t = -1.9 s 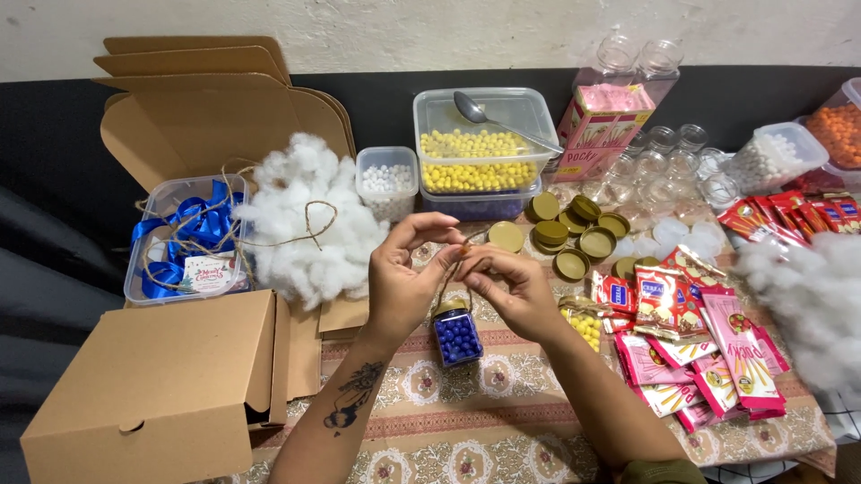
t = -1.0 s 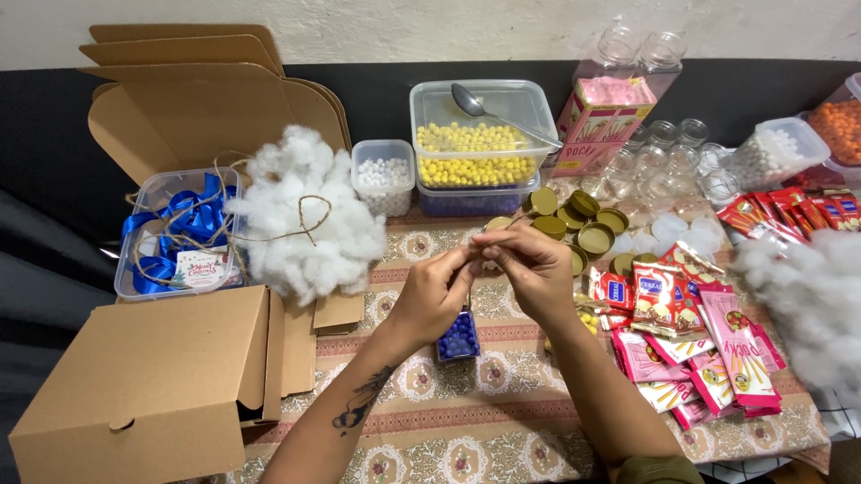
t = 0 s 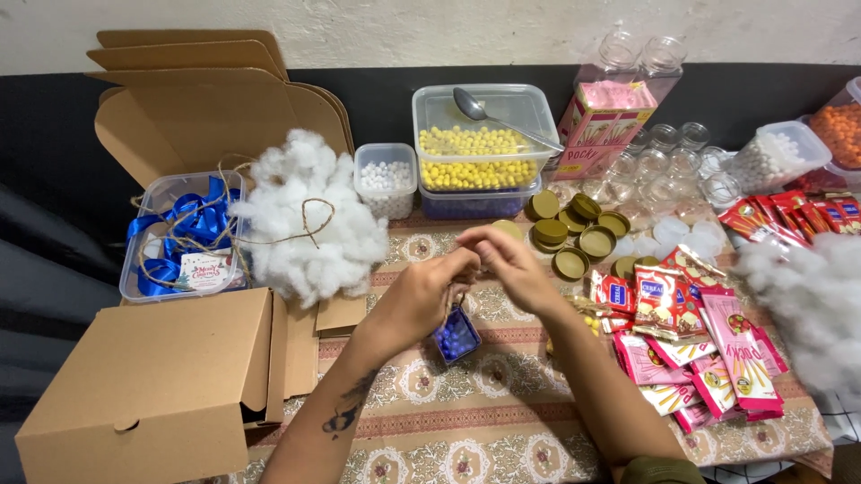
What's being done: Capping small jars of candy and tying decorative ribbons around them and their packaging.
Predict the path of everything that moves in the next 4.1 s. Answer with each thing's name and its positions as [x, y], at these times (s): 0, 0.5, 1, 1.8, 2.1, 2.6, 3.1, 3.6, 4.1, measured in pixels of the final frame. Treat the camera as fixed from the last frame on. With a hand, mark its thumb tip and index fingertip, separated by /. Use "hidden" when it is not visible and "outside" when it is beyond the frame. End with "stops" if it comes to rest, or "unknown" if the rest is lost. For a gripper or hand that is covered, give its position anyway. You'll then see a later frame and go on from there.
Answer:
piece of jute twine: [456, 296] [460, 286] [446, 297] [435, 310] [441, 310] stops
left hand: [465, 286]/[475, 258] [438, 280]/[462, 271] [355, 339]/[393, 335] [420, 330]/[421, 316] [423, 331]/[426, 336] [413, 324]/[418, 331] [415, 332]/[415, 349] [432, 307]/[441, 319] [438, 315]/[450, 306]
right hand: [479, 248]/[459, 240] [465, 261]/[465, 265] [498, 267]/[496, 272] [456, 303]/[443, 294] [464, 302]/[464, 303] [470, 304]/[467, 300] [473, 311]/[471, 309] [460, 316]/[459, 316] [453, 319]/[448, 315]

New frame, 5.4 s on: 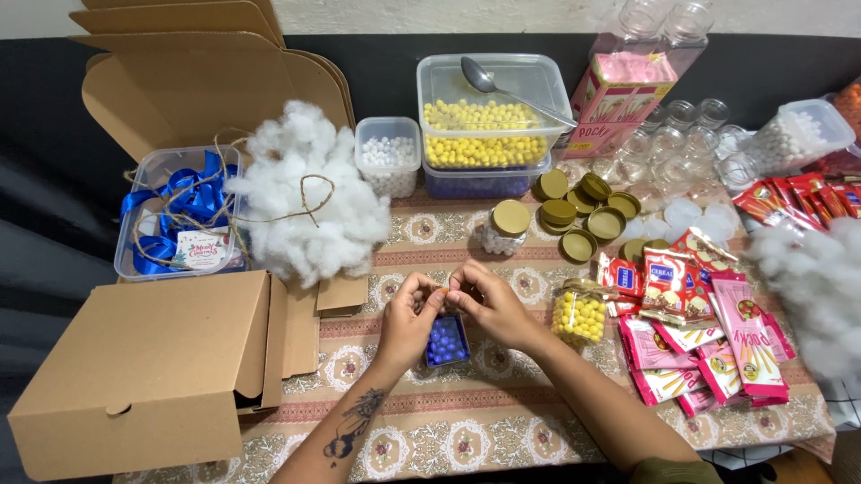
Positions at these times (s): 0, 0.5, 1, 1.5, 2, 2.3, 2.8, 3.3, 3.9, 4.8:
left hand: [442, 293]/[440, 295] [445, 308]/[438, 305] [432, 314]/[434, 313] [439, 302]/[435, 313] [410, 315]/[408, 317] [422, 316]/[420, 303] [430, 317]/[433, 312] [431, 312]/[432, 291] [414, 321]/[428, 300] [407, 300]/[417, 290]
right hand: [445, 294]/[452, 293] [449, 315]/[449, 307] [448, 299]/[447, 293] [445, 290]/[443, 291] [488, 306]/[490, 309] [482, 311]/[485, 297] [476, 305]/[478, 306] [446, 354]/[460, 307] [455, 333]/[455, 301] [471, 296]/[473, 307]

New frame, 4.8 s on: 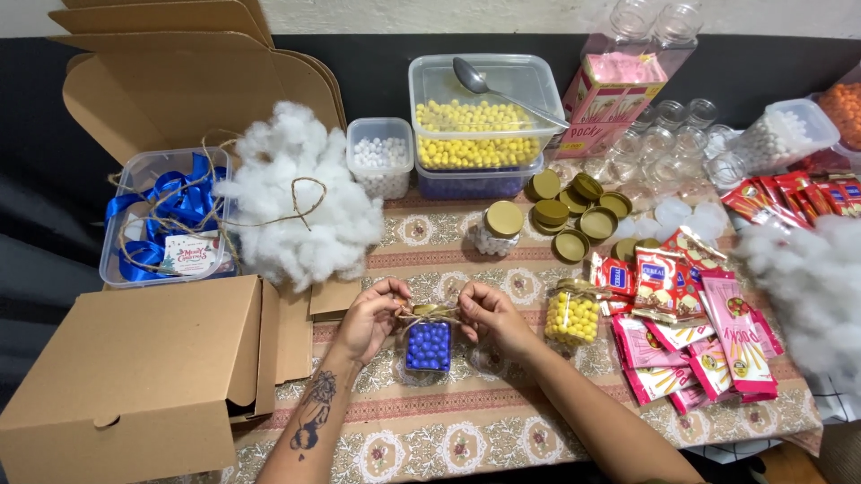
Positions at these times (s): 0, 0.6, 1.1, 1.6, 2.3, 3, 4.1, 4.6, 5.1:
left hand: [398, 304]/[408, 293] [400, 296]/[405, 287] [411, 293]/[411, 283] [425, 312]/[429, 308] [407, 296]/[401, 280] [407, 313]/[413, 308] [402, 300]/[408, 290] [399, 305]/[416, 297] [426, 310]/[431, 307]
right hand: [462, 299]/[464, 310] [430, 385]/[431, 295] [443, 373]/[439, 305] [439, 375]/[441, 299] [434, 374]/[436, 314] [434, 376]/[432, 318] [437, 375]/[428, 315] [436, 371]/[430, 311] [455, 304]/[453, 305]

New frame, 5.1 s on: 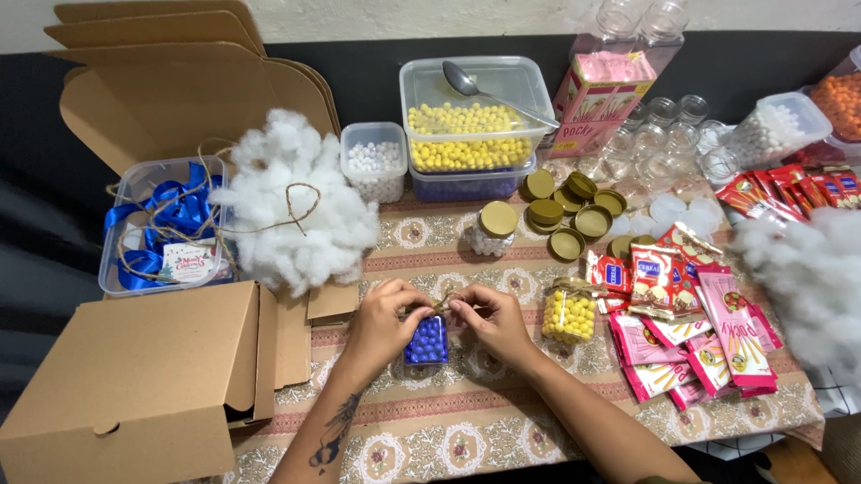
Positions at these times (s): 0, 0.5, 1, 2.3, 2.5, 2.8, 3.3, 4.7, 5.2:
piece of jute twine: [439, 308] [437, 312] [442, 318] [414, 326] [413, 329] [414, 331] [438, 324] [433, 326] [446, 322]
left hand: [423, 311]/[427, 308] [423, 318]/[433, 304] [426, 313]/[429, 312] [400, 364]/[399, 361] [395, 341]/[376, 289] [390, 300]/[397, 297] [426, 325]/[430, 318] [405, 340]/[408, 322] [436, 330]/[431, 332]
right hand: [451, 305]/[449, 307] [446, 313]/[443, 305] [458, 323]/[455, 324] [424, 322]/[425, 309] [431, 331]/[421, 316] [430, 328]/[428, 324] [449, 330]/[448, 328] [468, 311]/[453, 298] [449, 309]/[449, 312]

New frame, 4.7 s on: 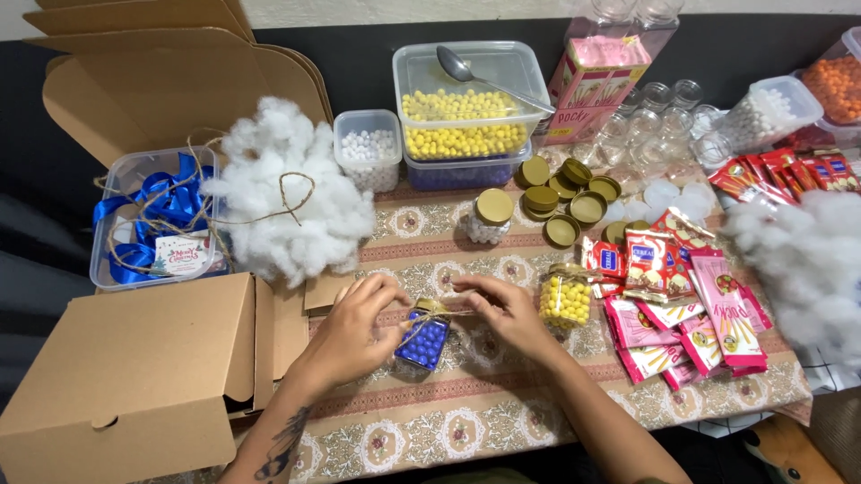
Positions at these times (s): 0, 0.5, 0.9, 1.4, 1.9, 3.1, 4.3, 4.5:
small jar of blue candy with gold lid: [424, 337] [431, 342] [430, 344] [437, 354] [436, 350] stops
piece of jute twine: [432, 315] [444, 311] [446, 312] [459, 306] [436, 327] [434, 314] [410, 321] [410, 316]
left hand: [404, 329]/[407, 311] [435, 319]/[430, 321] [428, 323]/[420, 325] [454, 325]/[448, 318] [439, 302]/[434, 305] [426, 322]/[429, 309] [389, 323]/[403, 315] [396, 307]/[408, 291]
right hand: [467, 299]/[452, 286] [448, 297]/[448, 301] [463, 300]/[461, 302] [458, 304]/[458, 268] [474, 352]/[459, 337] [424, 374]/[442, 302] [427, 325]/[427, 321] [428, 323]/[429, 319]

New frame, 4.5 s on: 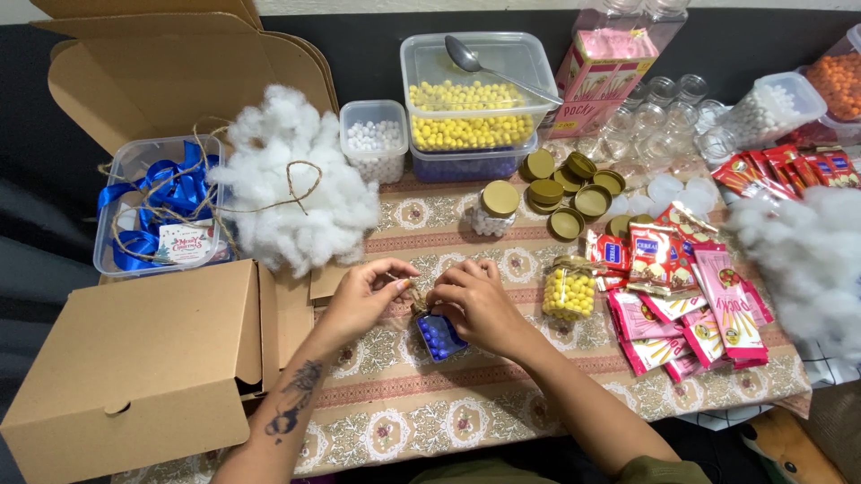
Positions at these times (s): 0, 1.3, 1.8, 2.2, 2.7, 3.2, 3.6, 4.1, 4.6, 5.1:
small jar of blue candy with gold lid: [440, 333] [438, 335] [435, 333] [436, 332] [434, 337] [434, 339] [457, 340] stops
piece of jute twine: [417, 304] [435, 314] [444, 310] [444, 310] [443, 312] [451, 312] [451, 311] [452, 314] stops
left hand: [404, 295]/[416, 278] [432, 345]/[435, 347] [434, 311]/[442, 303] [434, 309]/[437, 302] [431, 312]/[435, 301] [441, 315]/[442, 309] [439, 318]/[441, 310] [440, 320]/[444, 318] [447, 315]/[452, 312] [443, 308]/[450, 304]
right hand: [435, 311]/[436, 307] [437, 343]/[430, 327] [447, 345]/[439, 343] [454, 347]/[448, 346] [467, 319]/[461, 298] [468, 285]/[466, 292] [468, 285]/[462, 289] [458, 344]/[459, 327] [452, 361]/[442, 336] [472, 364]/[470, 338]

